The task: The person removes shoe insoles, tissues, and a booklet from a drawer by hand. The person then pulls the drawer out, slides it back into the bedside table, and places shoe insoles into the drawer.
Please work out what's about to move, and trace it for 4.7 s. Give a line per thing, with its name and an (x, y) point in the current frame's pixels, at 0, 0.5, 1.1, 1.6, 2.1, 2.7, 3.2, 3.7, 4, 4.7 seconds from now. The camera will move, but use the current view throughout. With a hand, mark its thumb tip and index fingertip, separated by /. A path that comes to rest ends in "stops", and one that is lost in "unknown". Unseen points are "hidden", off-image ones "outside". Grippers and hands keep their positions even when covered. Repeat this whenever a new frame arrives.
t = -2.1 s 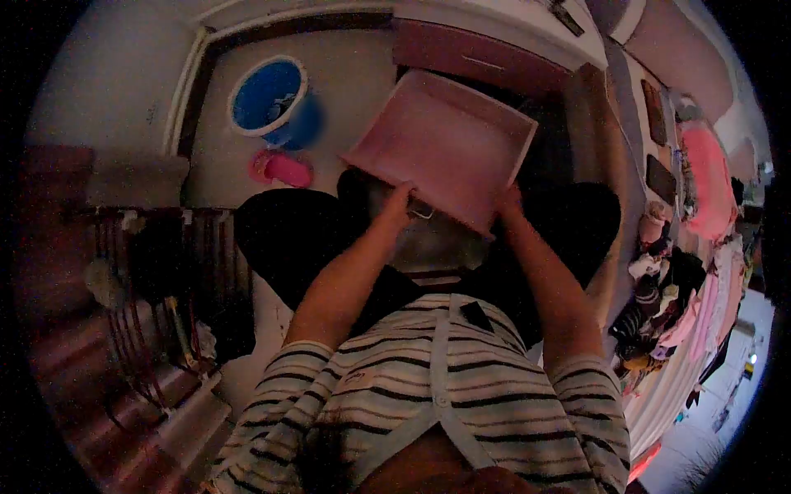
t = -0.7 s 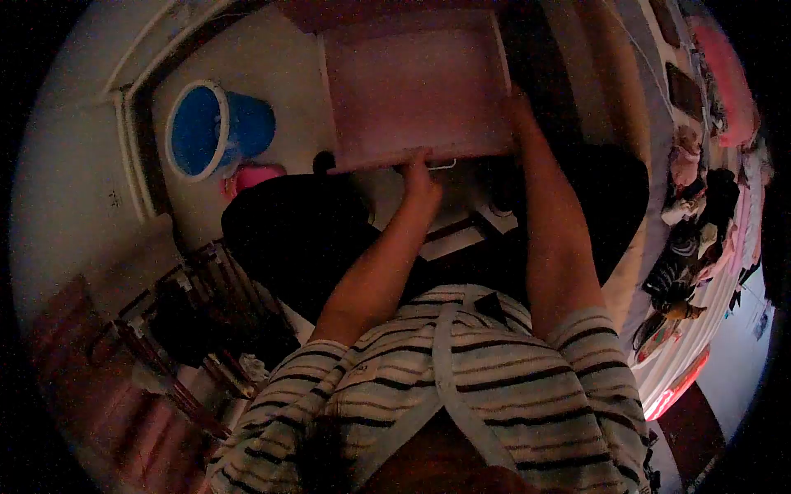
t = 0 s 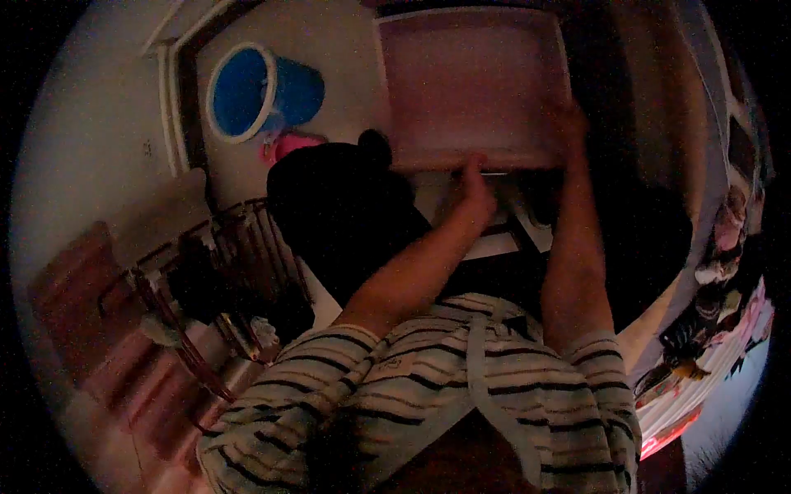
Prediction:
pink drawer: (475, 90) (474, 87) (484, 86) (478, 84) (471, 62) (490, 60) (486, 52) stops
stack of patterned shoe insoles: (668, 394) (668, 394) (668, 394) (668, 394) (668, 394) (668, 394) (668, 394) (658, 383) (661, 380) (654, 415)
left hand: (480, 152)/(487, 153) (475, 146)/(479, 144) (476, 150)/(482, 151) (475, 141)/(478, 139) (471, 111)/(473, 109) (476, 96)/(487, 93) (505, 125)/(493, 107) (575, 123)/(568, 109) (628, 203)/(623, 183) (617, 216)/(614, 199)
right hand: (552, 105)/(564, 100) (556, 98)/(562, 92) (561, 103)/(570, 96) (557, 94)/(565, 83) (560, 63)/(559, 61) (528, 139)/(534, 116) (661, 312)/(674, 307) (655, 399)/(657, 403) (667, 392)/(666, 387) (651, 427)/(661, 424)

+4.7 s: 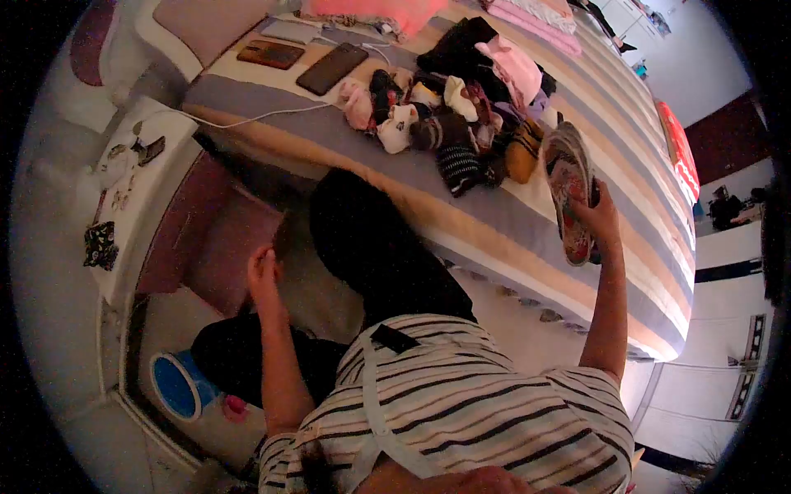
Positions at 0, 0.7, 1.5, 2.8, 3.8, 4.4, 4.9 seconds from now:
stack of patterned shoe insoles: (570, 191) (575, 178) (273, 299) (255, 288) (229, 262) hidden hidden
left hand: (271, 249)/(271, 244) (326, 259)/(310, 228) (250, 311)/(263, 291) (241, 287)/(229, 283) (204, 280)/(211, 279) (177, 279)/(180, 268) (194, 276)/(193, 267)
right hand: (571, 198)/(580, 180) (561, 202)/(580, 191) (285, 292)/(284, 284) (245, 277)/(253, 265) (221, 230)/(227, 232) (213, 218)/(217, 218) (216, 221)/(218, 218)

